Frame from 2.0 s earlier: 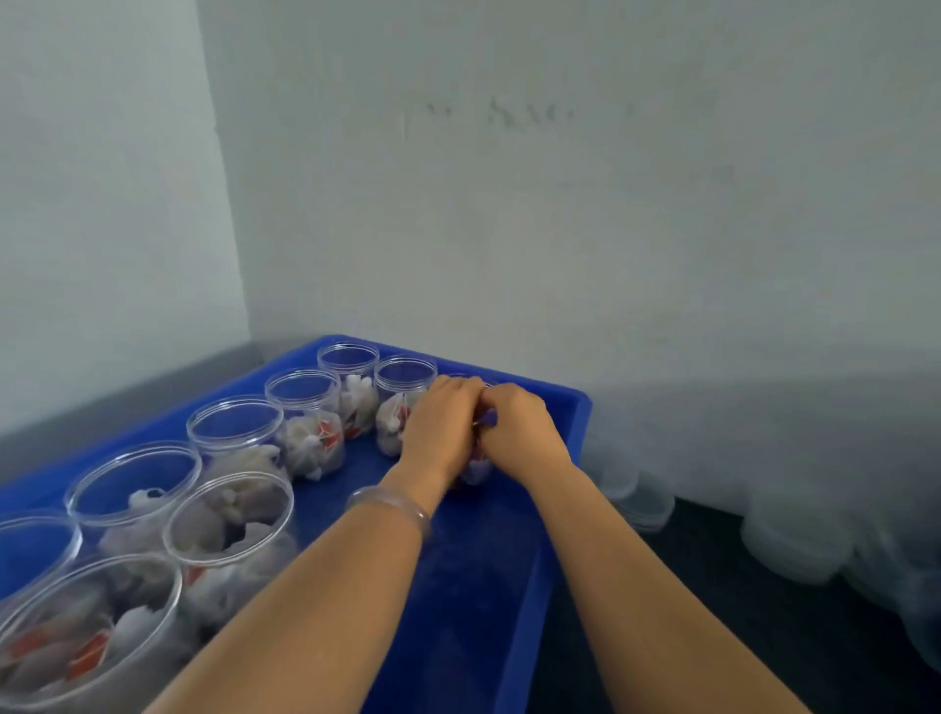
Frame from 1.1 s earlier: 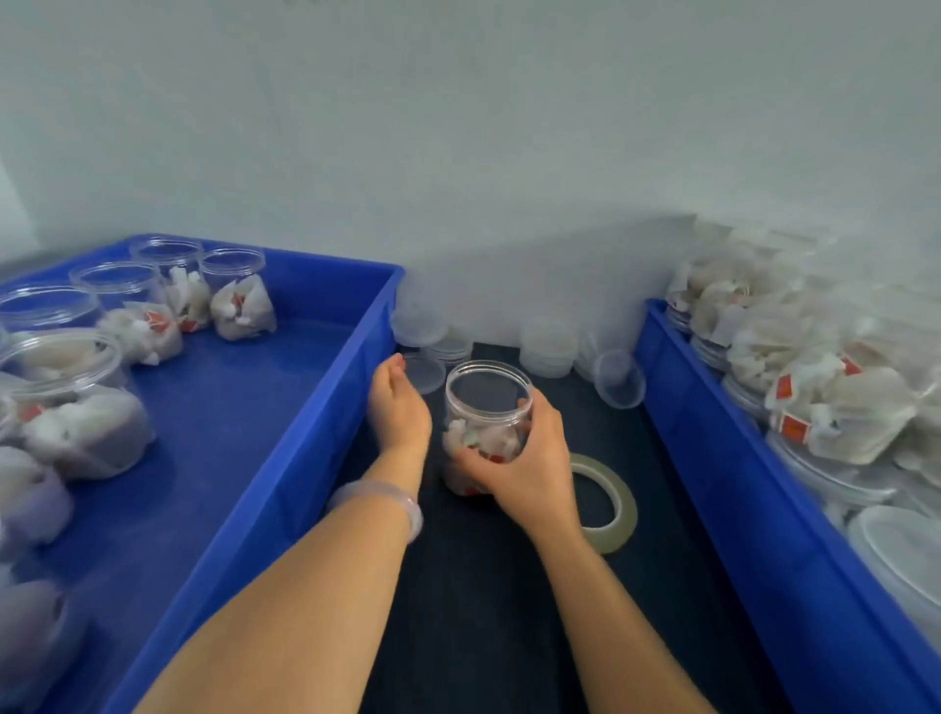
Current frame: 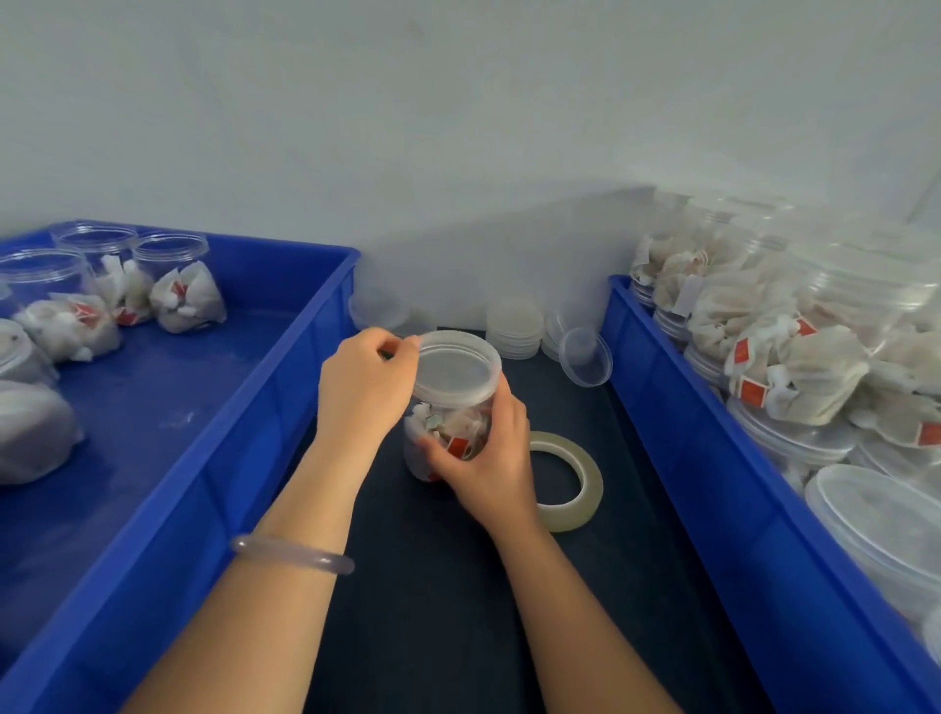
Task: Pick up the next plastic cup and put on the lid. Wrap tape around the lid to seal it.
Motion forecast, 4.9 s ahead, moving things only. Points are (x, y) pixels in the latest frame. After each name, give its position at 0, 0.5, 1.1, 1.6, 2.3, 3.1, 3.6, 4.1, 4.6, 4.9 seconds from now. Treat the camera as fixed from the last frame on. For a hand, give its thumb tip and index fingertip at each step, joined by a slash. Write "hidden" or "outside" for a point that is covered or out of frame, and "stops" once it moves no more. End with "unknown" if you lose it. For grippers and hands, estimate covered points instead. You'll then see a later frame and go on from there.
clear plastic cup of tea bags: (447, 423) (441, 415) (439, 414) (437, 418) (438, 443) (445, 450) (442, 438) (430, 421) stops
translucent round plastic lid: (453, 365) (448, 361) (445, 370) (441, 373) (438, 381) (452, 392) (447, 387) (435, 378) stops
roll of clear yellowish tape: (551, 480) (551, 480) (551, 480) (551, 480) (551, 480) (551, 480) (551, 480) (537, 488) (505, 476) (504, 487)
left hand: (406, 332)/(409, 357) (406, 333)/(434, 333) (404, 350)/(430, 327) (368, 352)/(442, 360) (384, 359)/(439, 397) (451, 469)/(460, 388) (502, 454)/(441, 388) (480, 519)/(478, 476) (493, 509)/(475, 436) (481, 490)/(485, 453)
right hand: (413, 440)/(487, 364) (416, 377)/(466, 314) (418, 400)/(442, 348) (414, 394)/(445, 349) (390, 390)/(419, 344) (409, 422)/(424, 351) (407, 387)/(464, 338) (499, 524)/(496, 505) (488, 520)/(467, 480) (478, 512)/(468, 472)

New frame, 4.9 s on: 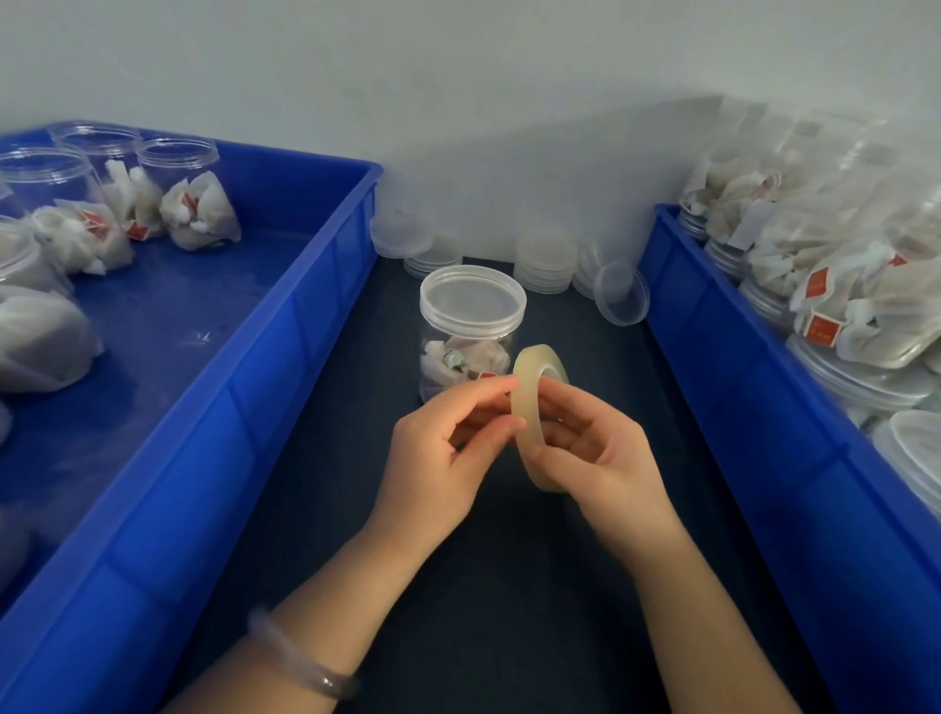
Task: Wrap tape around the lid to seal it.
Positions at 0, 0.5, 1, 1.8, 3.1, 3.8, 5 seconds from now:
roll of clear yellowish tape: (544, 417) (542, 413) (540, 415) (535, 416) (581, 360) (560, 363) (558, 378)
left hand: (520, 419)/(525, 380) (513, 428)/(513, 411) (513, 429)/(514, 417) (502, 419)/(506, 394) (489, 344)/(464, 328) (526, 364)/(469, 290) (527, 373)/(473, 293)
right hand: (515, 440)/(515, 395) (514, 457)/(509, 396) (510, 454)/(509, 401) (511, 457)/(507, 408) (518, 349)/(526, 348) (509, 334)/(518, 342) (512, 334)/(518, 345)

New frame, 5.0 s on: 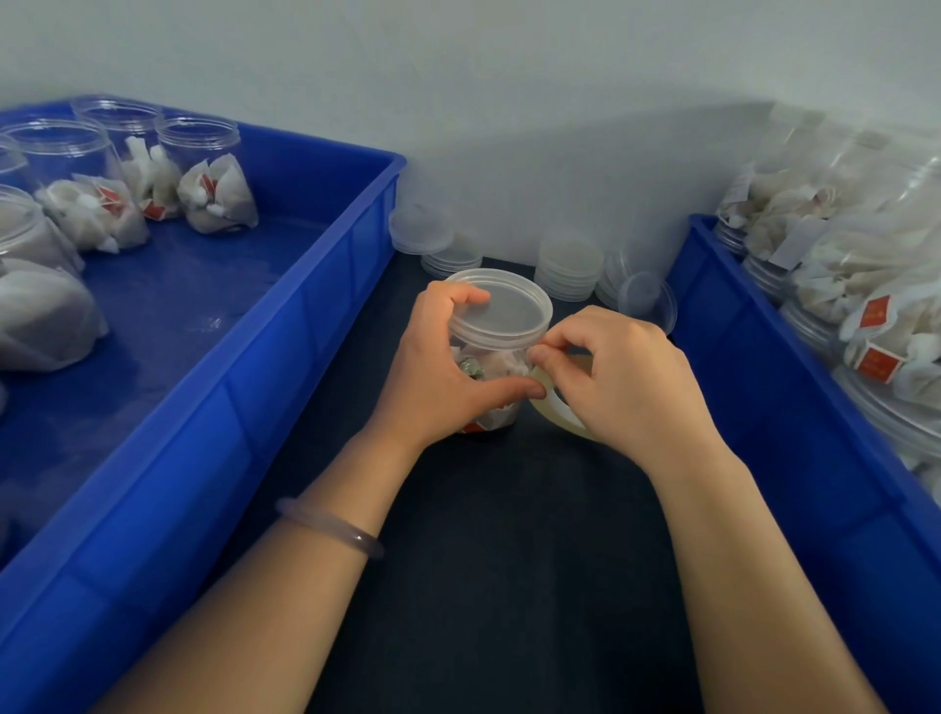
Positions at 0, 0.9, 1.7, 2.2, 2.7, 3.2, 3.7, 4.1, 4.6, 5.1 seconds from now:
clear plastic cup of tea bags: (494, 355) (492, 357) (500, 375) (470, 384) (484, 392) (471, 388) (469, 374) (472, 363) (500, 398) (501, 355)
translucent round plastic lid: (498, 306) (497, 306) (521, 318) (482, 305) (497, 296) (497, 302) (489, 286) (489, 278) (525, 310) (534, 286)
roll of clear yellowish tape: (579, 397) (577, 397) (614, 439) (601, 377) (610, 405) (651, 366) (651, 400) (674, 380) (661, 388) (644, 366)
left hand: (544, 388)/(492, 298) (549, 385)/(486, 295) (554, 367)/(517, 302) (503, 312)/(478, 291) (496, 297)/(497, 294) (489, 299)/(493, 281) (484, 289)/(479, 266) (486, 285)/(472, 241) (514, 311)/(515, 265) (500, 270)/(504, 246)
right hand: (531, 345)/(536, 357) (530, 350)/(534, 356) (565, 363)/(567, 351) (552, 333)/(539, 316) (552, 304)/(518, 324) (618, 329)/(576, 289) (606, 323)/(569, 359) (618, 311)/(583, 324) (614, 334)/(564, 321) (584, 321)/(562, 285)

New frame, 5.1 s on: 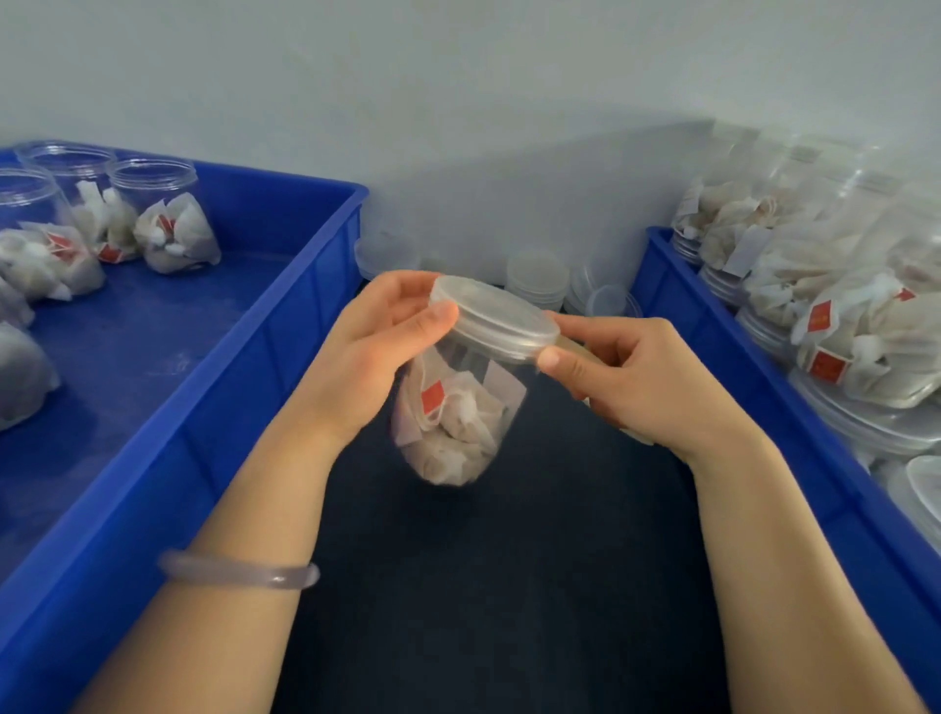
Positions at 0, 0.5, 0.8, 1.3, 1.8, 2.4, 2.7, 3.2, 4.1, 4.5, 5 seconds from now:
clear plastic cup of tea bags: (465, 386) (410, 405) (428, 416) (451, 431) (456, 390) (435, 397) (424, 406) (430, 421) (427, 427) (442, 441) (429, 447)
translucent round plastic lid: (494, 314) (430, 329) (453, 327) (478, 335) (474, 320) (449, 309) (442, 318) (450, 321) (450, 333) (464, 347) (445, 365)
roll of clear yellowish tape: (603, 389) (535, 392) (563, 390) (585, 419) (584, 402) (576, 401) (567, 401) (562, 388) (564, 385) (579, 403) (542, 394)
left hand: (456, 302)/(462, 275) (458, 327)/(446, 325) (465, 309)/(483, 348) (466, 300)/(508, 350) (510, 312)/(473, 294) (462, 313)/(467, 308) (474, 316)/(468, 332) (462, 311)/(495, 351) (470, 345)/(492, 342) (454, 347)/(486, 334) (481, 449)/(464, 300)
right hand: (541, 348)/(519, 312) (498, 368)/(473, 336) (537, 352)/(503, 331) (530, 368)/(485, 348) (497, 354)/(482, 327) (540, 366)/(504, 316) (533, 340)/(497, 346) (513, 339)/(480, 319) (526, 385)/(492, 340) (534, 371)/(488, 336) (482, 404)/(466, 335)

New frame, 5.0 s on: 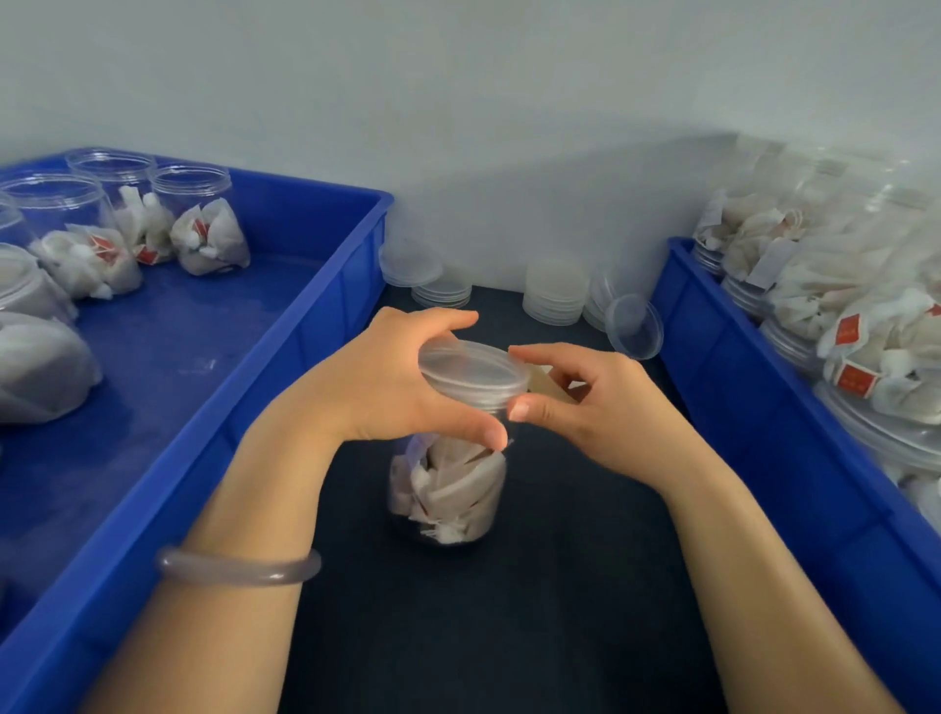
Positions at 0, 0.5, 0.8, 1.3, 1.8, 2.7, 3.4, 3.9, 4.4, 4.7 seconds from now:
clear plastic cup of tea bags: (456, 449) (448, 435) (449, 442) (451, 451) (456, 411) (462, 417) stops
translucent round plastic lid: (473, 369) (485, 369) (480, 381) hidden hidden (467, 362) (459, 364) (457, 363) (457, 346) (465, 357)
roll of clear yellowish tape: (570, 400) (563, 385) (567, 433) (561, 430) (579, 460) (573, 448) stops
left hand: (509, 452)/(491, 307) (531, 445)/(521, 342) (494, 454)/(521, 378) (501, 400)/(518, 384) (496, 351)/(498, 340) (388, 329)/(463, 349) (387, 338)/(461, 358) (408, 298)/(423, 273) (460, 300)/(458, 287) (460, 312)/(458, 291)
right hand: (511, 408)/(492, 341) (495, 406)/(491, 337) (506, 451)/(509, 393) (498, 435)/(518, 400) (511, 453)/(520, 401) (467, 412)/(468, 354) (507, 291)/(461, 317) (512, 312)/(476, 317) (493, 322)/(483, 304) (477, 330)/(488, 307)

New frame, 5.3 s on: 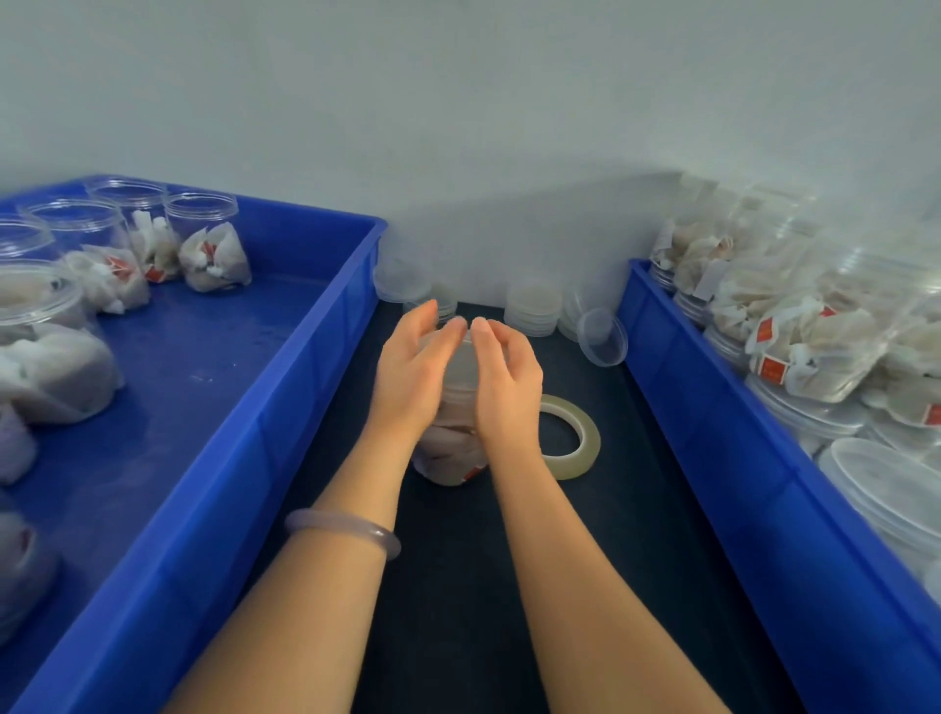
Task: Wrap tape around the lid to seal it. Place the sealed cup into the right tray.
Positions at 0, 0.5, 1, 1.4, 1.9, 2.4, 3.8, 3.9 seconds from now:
clear plastic cup of tea bags: (456, 412) (459, 419) (468, 473) (847, 339) outside outside hidden hidden
translucent round plastic lid: (462, 364) (470, 367) (470, 416) (897, 223) outside outside hidden hidden
left hand: (454, 321)/(452, 308) (448, 312)/(462, 329) (456, 356)/(496, 366) (878, 117)/outside outside outside (322, 133)/(348, 149) (231, 156)/(263, 168)
right hand: (477, 321)/(470, 327) (507, 324)/(505, 314) (490, 366)/(480, 358) outside/(917, 218) outside outside (311, 150)/(288, 175) (225, 173)/(219, 201)

